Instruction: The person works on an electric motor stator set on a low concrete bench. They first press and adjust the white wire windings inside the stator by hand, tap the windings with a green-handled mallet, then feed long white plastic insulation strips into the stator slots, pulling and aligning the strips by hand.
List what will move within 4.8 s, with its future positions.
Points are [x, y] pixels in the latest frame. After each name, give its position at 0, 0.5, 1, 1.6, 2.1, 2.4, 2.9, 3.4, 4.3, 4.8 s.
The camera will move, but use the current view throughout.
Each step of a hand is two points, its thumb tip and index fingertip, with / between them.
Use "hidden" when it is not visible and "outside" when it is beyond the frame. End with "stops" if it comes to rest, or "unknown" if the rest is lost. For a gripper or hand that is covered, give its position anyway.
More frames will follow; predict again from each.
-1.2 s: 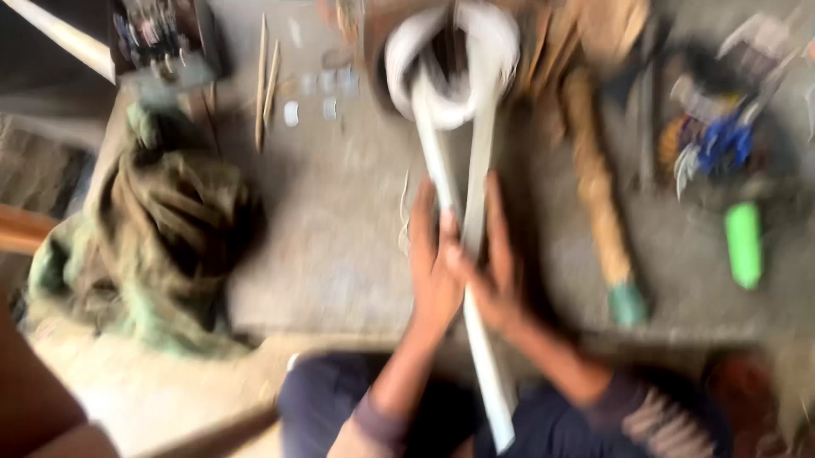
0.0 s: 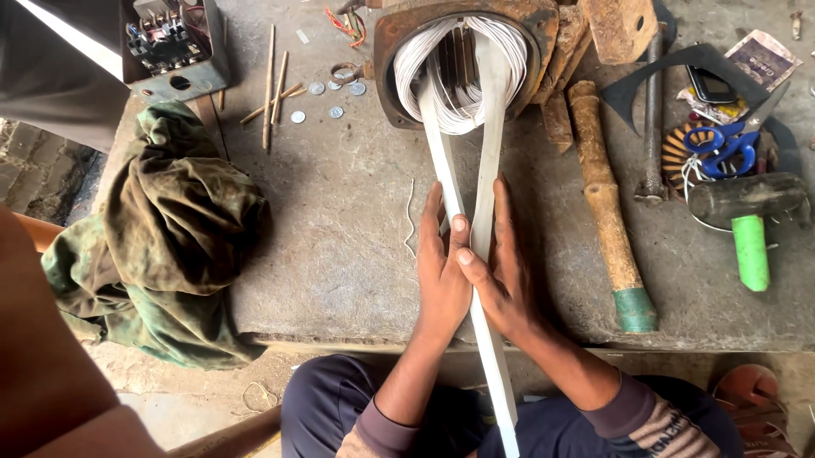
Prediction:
long white plastic insulation strip: [463, 254] [462, 257] [459, 254] [453, 246] [447, 245] [449, 241] [438, 240] [429, 240] [431, 237] [442, 268]
long white plastic insulation strip: [483, 223] [482, 224] [484, 234] [525, 285] stops
left hand: [458, 218]/[439, 187] [457, 219]/[437, 188] [462, 218]/[433, 182] [442, 209]/[415, 173] [433, 198]/[416, 173] [410, 112]/[364, 81] outside [417, 159]/[399, 152] [439, 237]/[447, 251] [447, 277]/[458, 290]
right hand: [466, 252]/[502, 186] [466, 253]/[502, 188] [462, 234]/[482, 179] [450, 124]/[452, 98] [437, 131]/[438, 116] [428, 133]/[429, 116] [439, 150]/[438, 150] [423, 132]/[425, 113] [430, 128]/[430, 121] [433, 128]/[429, 119]

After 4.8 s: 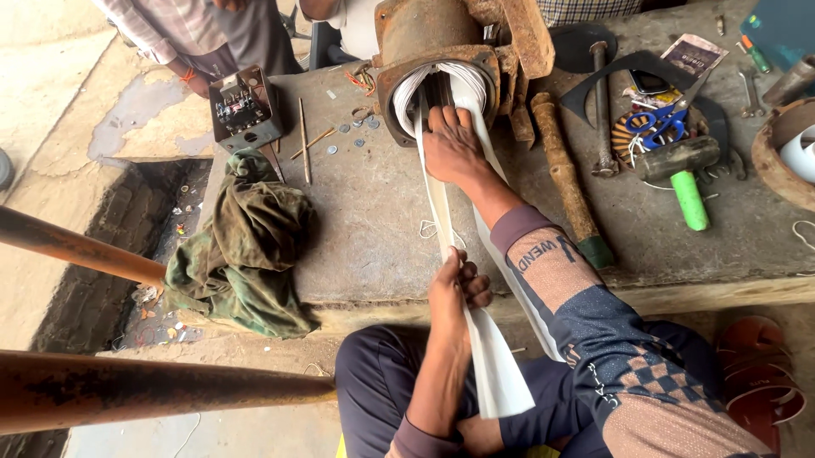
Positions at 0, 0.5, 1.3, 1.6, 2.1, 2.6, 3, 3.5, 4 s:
long white plastic insulation strip: [450, 248] [451, 275] [375, 255] [362, 230] [362, 228] [358, 179] stops
long white plastic insulation strip: [486, 242] [486, 242] [486, 242] [486, 242] [486, 242] [486, 242] [486, 242] [480, 228] [455, 213]
left hand: [452, 250]/[462, 260] [453, 286]/[466, 292] [398, 269]/[374, 264] [398, 260]/[342, 243] [387, 252]/[354, 244] [377, 235]/[336, 224] [429, 107]/[394, 128] [459, 135]/[437, 114] [477, 98]/[473, 98]
right hand: [433, 145]/[429, 140] [432, 146]/[432, 144] [404, 165]/[434, 133] [408, 168]/[434, 133] [414, 166]/[438, 135] [408, 163]/[431, 129] [419, 153]/[421, 125] [529, 113]/[542, 87] [503, 24]/[525, 20]

